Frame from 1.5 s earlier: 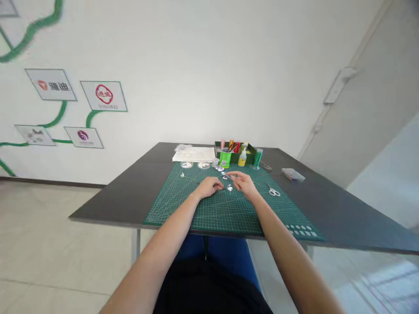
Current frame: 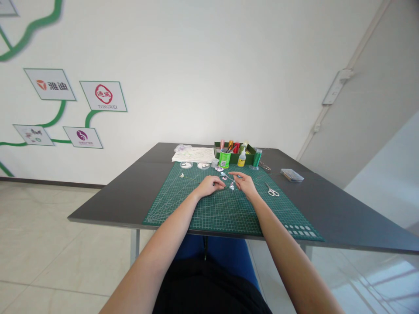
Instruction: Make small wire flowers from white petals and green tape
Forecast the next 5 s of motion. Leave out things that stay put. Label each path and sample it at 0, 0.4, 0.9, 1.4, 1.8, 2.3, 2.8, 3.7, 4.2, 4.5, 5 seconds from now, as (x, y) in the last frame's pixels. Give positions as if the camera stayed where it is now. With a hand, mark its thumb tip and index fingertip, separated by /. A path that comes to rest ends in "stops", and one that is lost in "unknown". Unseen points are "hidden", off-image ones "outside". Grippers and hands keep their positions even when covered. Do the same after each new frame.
wire flower with white petals: (232, 186) (231, 181) (229, 174) (226, 172) (222, 168) (220, 167) (218, 164) (214, 164) (213, 164) (213, 165) (217, 170)
left hand: (224, 188)/(226, 188) (224, 185)/(225, 183) (223, 179)/(222, 178) (221, 177)/(220, 176) (218, 175)/(218, 173) (217, 174)/(218, 171) (216, 172)/(215, 169) (210, 170)/(211, 167) (209, 172)/(211, 169) (208, 173)/(210, 170) (210, 177)/(213, 175)
right hand: (233, 176)/(228, 174) (231, 177)/(228, 176) (229, 180)/(225, 180) (227, 182)/(224, 183) (227, 183)/(223, 184) (226, 184)/(222, 184) (225, 184)/(221, 185) (225, 186)/(220, 187) stops

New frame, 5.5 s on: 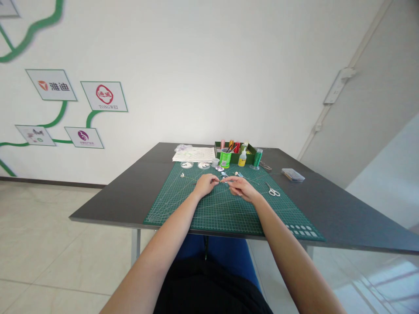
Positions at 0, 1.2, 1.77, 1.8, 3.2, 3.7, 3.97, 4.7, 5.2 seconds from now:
wire flower with white petals: (223, 180) (229, 187) (230, 188) (230, 188) (232, 184) (232, 185) (231, 184) (230, 176) (229, 175)
right hand: (228, 183)/(221, 182) (231, 182)/(224, 176) (232, 182)/(224, 175) (232, 182)/(225, 175) (235, 182)/(226, 175) (235, 182)/(225, 176) (234, 183)/(225, 178) (233, 185)/(227, 181) (233, 187)/(223, 182)

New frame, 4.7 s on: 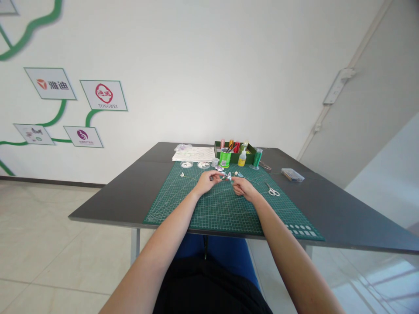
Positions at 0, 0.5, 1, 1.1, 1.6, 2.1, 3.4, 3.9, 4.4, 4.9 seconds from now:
wire flower with white petals: (229, 176) (228, 175) (218, 164) (214, 162) (207, 159) (216, 163) (224, 170) stops
left hand: (222, 181)/(224, 176) (221, 179)/(223, 177) (214, 170)/(214, 167) (211, 168)/(211, 165) (203, 165)/(203, 162) (212, 169)/(213, 166) (220, 176)/(221, 174) (218, 176)/(219, 173) stops
right hand: (233, 185)/(226, 181) (232, 187)/(223, 182) (239, 177)/(235, 172) (241, 177)/(238, 173) (246, 176)/(246, 173) (244, 176)/(248, 165) (225, 183)/(219, 179) stops

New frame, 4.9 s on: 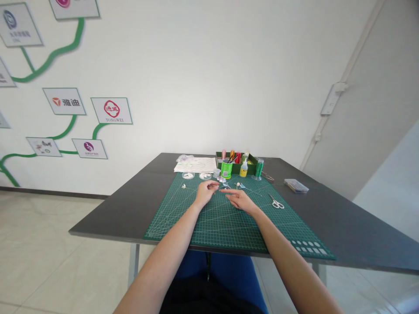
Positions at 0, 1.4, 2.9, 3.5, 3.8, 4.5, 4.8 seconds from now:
wire flower with white petals: (223, 181) (222, 181) (223, 182) (223, 183) (224, 185) (226, 191) (228, 194)
left hand: (218, 187)/(220, 185) (218, 187)/(219, 185) (218, 187)/(220, 185) (217, 188)/(220, 186) (218, 190)/(220, 189) (220, 196)/(223, 196) (221, 197)/(223, 196)

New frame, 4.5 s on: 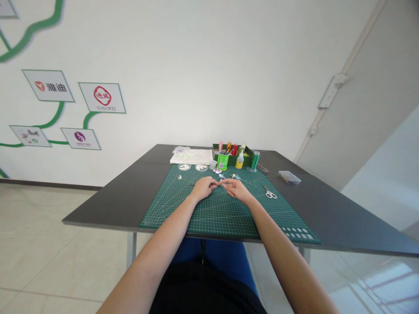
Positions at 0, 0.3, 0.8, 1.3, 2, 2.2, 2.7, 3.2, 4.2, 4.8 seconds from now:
wire flower with white petals: (222, 182) (223, 185) (226, 188) (228, 191) (229, 192) (230, 191) (231, 186) (228, 177) (218, 171) (216, 170)
left hand: (216, 186)/(218, 186) (217, 187)/(219, 187) (218, 190)/(220, 189) (219, 193)/(222, 193) (222, 193)/(223, 193) (222, 193)/(224, 192) (223, 188)/(223, 187) (221, 183)/(221, 181) (214, 176)/(215, 176) (211, 176)/(213, 174)
right hand: (222, 185)/(218, 185) (223, 184)/(218, 184) (225, 181)/(220, 181) (227, 178)/(223, 176) stops

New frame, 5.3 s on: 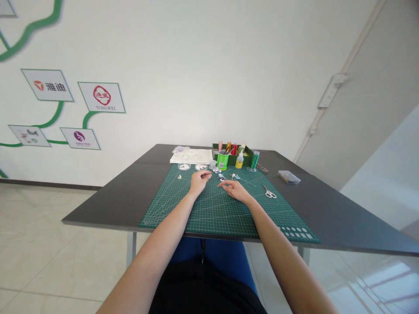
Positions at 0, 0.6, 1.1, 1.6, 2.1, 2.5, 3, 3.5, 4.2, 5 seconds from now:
wire flower with white petals: (215, 170) (215, 170) (215, 169) (216, 170) (215, 170) (216, 171) (217, 173) (220, 177) (223, 182) (224, 185)
left hand: (211, 175)/(213, 173) (210, 176)/(212, 174) (210, 176)/(212, 174) (210, 176)/(212, 174) (210, 176)/(212, 174) (210, 177)/(212, 175) (211, 179)/(213, 178) (213, 182)/(216, 181) (217, 186)/(219, 185) (218, 188)/(220, 187)

